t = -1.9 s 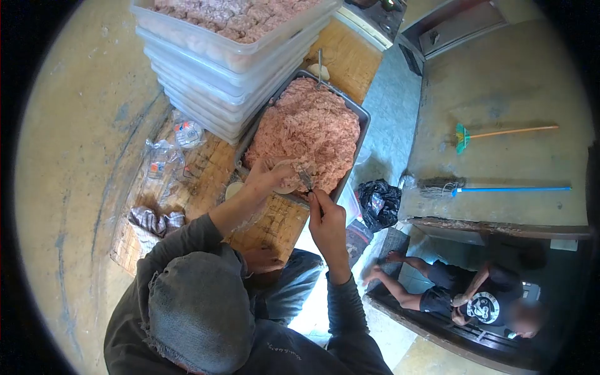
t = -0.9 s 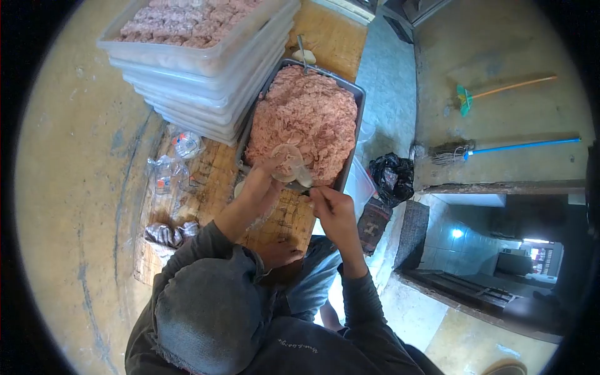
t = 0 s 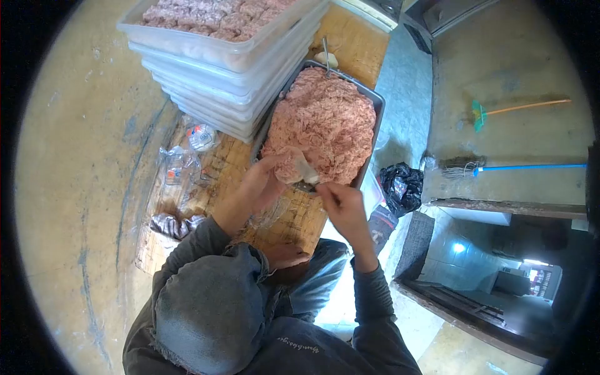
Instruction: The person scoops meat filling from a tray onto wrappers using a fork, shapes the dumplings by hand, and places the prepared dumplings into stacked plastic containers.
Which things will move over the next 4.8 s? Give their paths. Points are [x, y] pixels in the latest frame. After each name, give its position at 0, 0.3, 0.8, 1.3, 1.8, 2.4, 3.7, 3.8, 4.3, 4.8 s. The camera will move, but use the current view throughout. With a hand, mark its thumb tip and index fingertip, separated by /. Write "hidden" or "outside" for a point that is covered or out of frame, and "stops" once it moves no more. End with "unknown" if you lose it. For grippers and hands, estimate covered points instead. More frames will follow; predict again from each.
metal fork with black handle: [310, 175] [316, 176] [300, 178] [288, 196] [321, 197] [294, 205] [299, 196] [280, 187] [279, 187] [284, 184]
meat dumpling in round wrapper: [289, 166] [282, 164] [284, 160] [279, 181] [260, 183] [276, 188] [262, 169] [271, 176] [263, 174] [268, 180]
left hand: [289, 156]/[307, 150] [284, 155]/[301, 148] [276, 159]/[299, 142] [286, 207]/[294, 184] [280, 207]/[278, 191] [304, 219]/[309, 189] [282, 182]/[280, 173] [301, 203]/[293, 178] [278, 203]/[291, 184] [280, 194]/[280, 177]
right hand: [320, 187]/[320, 189] [322, 186]/[323, 189] [310, 187]/[310, 196] [300, 207]/[299, 212] [328, 211]/[326, 211] [300, 214]/[299, 214] [304, 210]/[299, 209] [290, 203]/[285, 201] [287, 201]/[289, 202] [299, 186]/[306, 191]

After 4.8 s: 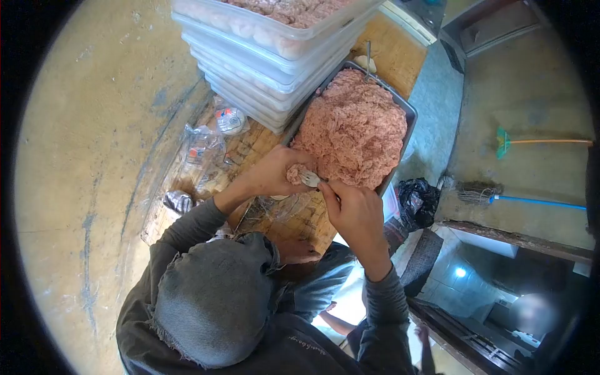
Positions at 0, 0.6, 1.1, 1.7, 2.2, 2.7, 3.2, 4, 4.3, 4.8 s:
metal fork with black handle: [313, 180] [322, 182] [334, 187] [392, 157] [383, 156] [365, 192] [370, 202] [349, 206] [341, 209] [328, 224]
meat dumpling in round wrapper: [297, 174] [305, 171] [311, 174] [306, 169] [308, 162] [348, 178] [343, 185] [318, 190] [320, 193] [293, 198]
left hand: [307, 190]/[310, 173] [314, 190]/[314, 173] [320, 196]/[324, 171] [326, 186]/[331, 169] [319, 180]/[327, 155] [362, 208]/[359, 187] [356, 206]/[355, 191] [331, 214]/[339, 197] [330, 219]/[334, 200] [294, 220]/[307, 190]
right hand: [329, 185]/[334, 191] [336, 187]/[346, 198] [346, 194]/[350, 194] [401, 162]/[405, 170] [402, 162]/[403, 161] [386, 213]/[381, 196] [388, 224]/[387, 206] [363, 227]/[366, 208] [359, 229]/[361, 210] [339, 250]/[340, 229]

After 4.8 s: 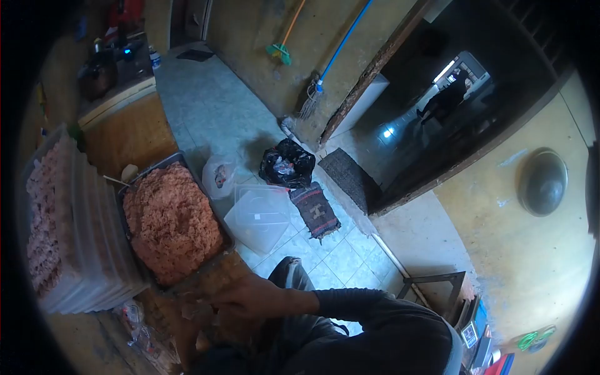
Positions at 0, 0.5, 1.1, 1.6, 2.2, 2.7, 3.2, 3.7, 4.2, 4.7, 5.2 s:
metal fork with black handle: [199, 308] [192, 312] [203, 302] [209, 306] [209, 317] [215, 302] [215, 264] [212, 300] [216, 282] [199, 294] [214, 291]
meat dumpling in round wrapper: [191, 308] [182, 313] [195, 304] [203, 308] [200, 317] [188, 297] [171, 272] [170, 293] [193, 314] [188, 322] [202, 313]
left hand: [209, 316]/[191, 293] [201, 311]/[184, 299] [217, 302]/[201, 286] [220, 309]/[208, 293] [214, 313]/[203, 296] [200, 295]/[195, 283] [202, 279]/[188, 266] [190, 286]/[167, 261] [218, 322]/[208, 311] [214, 323]/[200, 302] [216, 315]/[207, 303]
right hand: [226, 308]/[208, 301] [227, 310]/[202, 299] [233, 306]/[211, 293] [237, 309]/[214, 301] [236, 321]/[214, 317] [238, 306]/[216, 296] [240, 267]/[222, 257] [240, 303]/[226, 292] [242, 294]/[233, 278] [226, 300]/[215, 286] [239, 296]/[227, 282]

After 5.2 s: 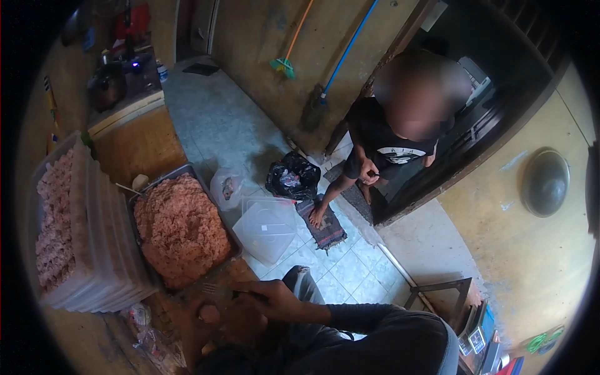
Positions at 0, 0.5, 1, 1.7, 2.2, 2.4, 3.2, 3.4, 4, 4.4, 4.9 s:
metal fork with black handle: [221, 292] [222, 309] [223, 317] hidden hidden hidden [218, 308] [227, 293] [236, 312] [224, 308] [233, 308]
meat dumpling in round wrapper: [209, 314] [216, 312] [217, 316] [207, 318] [214, 300] [216, 305] [206, 308] [134, 305] hidden [39, 224] hidden
left hand: [222, 316]/[214, 305] [231, 317]/[216, 295] [235, 323]/[223, 310] [231, 312]/[222, 300] [233, 298]/[226, 286] [233, 296]/[226, 284] [210, 295]/[204, 278] [148, 308]/[140, 286] [40, 259]/[36, 238] [39, 238]/[34, 224] [34, 234]/[26, 210]
right hand: [245, 297]/[234, 283] [246, 306]/[232, 297] [248, 317]/[236, 309] [362, 268]/[357, 269] [535, 274]/[533, 276] [498, 260]/[489, 264] [237, 304]/[242, 302] [239, 293]/[242, 296] [242, 309]/[247, 307] [233, 306]/[237, 303] [242, 305]/[241, 302]

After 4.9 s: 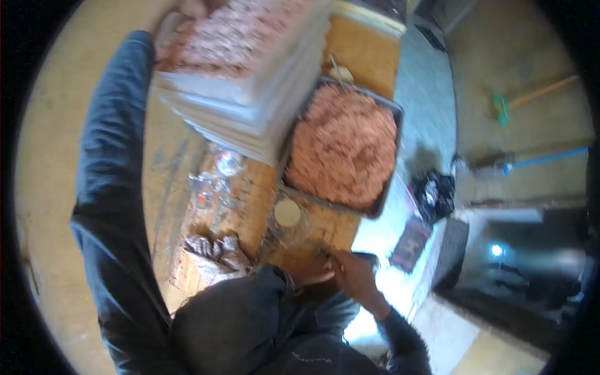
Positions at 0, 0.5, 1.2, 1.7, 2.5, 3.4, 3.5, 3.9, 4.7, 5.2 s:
metal fork with black handle: [325, 253] [379, 143] [348, 154] [362, 178] [341, 210] [359, 212] [347, 202] [367, 213] [356, 210] [337, 201]
meat dumpling in round wrapper: [287, 213] [287, 213] [287, 211] [295, 198] [300, 184] [313, 187] [319, 185] [314, 190] [317, 195] [311, 188]
left hand: [193, 13]/outside [267, 236]/[272, 236] [285, 222]/[285, 219] [284, 189]/[295, 184] [301, 185]/[307, 175] [308, 182]/[319, 176] [312, 182]/[324, 176] [309, 183]/[320, 178] [310, 187]/[324, 184] [304, 174]/[323, 176]
right hand: [336, 259]/[337, 256] [379, 142]/[390, 150] [351, 149]/[357, 157] [368, 193]/[365, 176] [344, 238]/[344, 214] [363, 231]/[362, 226] [354, 224]/[355, 216] [371, 227]/[370, 223] [362, 227]/[361, 223] [349, 219]/[349, 215]

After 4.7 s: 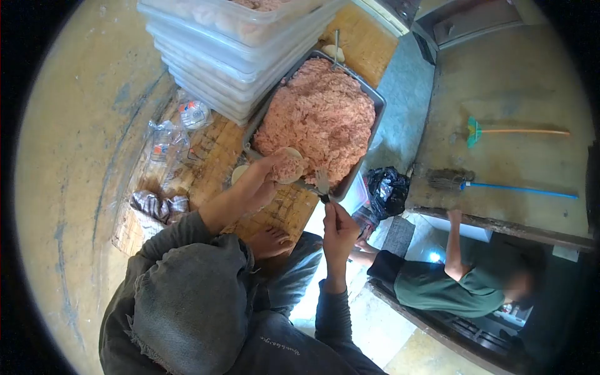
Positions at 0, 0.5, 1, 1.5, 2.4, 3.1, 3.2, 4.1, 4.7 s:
metal fork with black handle: [323, 188] [309, 175] [299, 169] [311, 150] [331, 158] [298, 179] [301, 173] [292, 186] [304, 201]
meat dumpling in round wrapper: [287, 165] [285, 156] [282, 161] [296, 139] [296, 132] [276, 165] [274, 157] [273, 164] [265, 157]
left hand: [283, 155]/[297, 155] [282, 139]/[301, 145] [280, 143]/[295, 151] [290, 123]/[312, 126] [321, 151]/[336, 129] [300, 191]/[312, 173] [295, 185]/[298, 168] [300, 202]/[297, 161] [284, 187]/[281, 157]
right hand: [328, 207]/[327, 203] [320, 196]/[319, 192] [315, 186]/[313, 183] [322, 177]/[321, 173] [334, 185]/[332, 183] [314, 194]/[313, 190] [315, 193]/[313, 188] [286, 206]/[284, 197] [306, 214]/[302, 210]

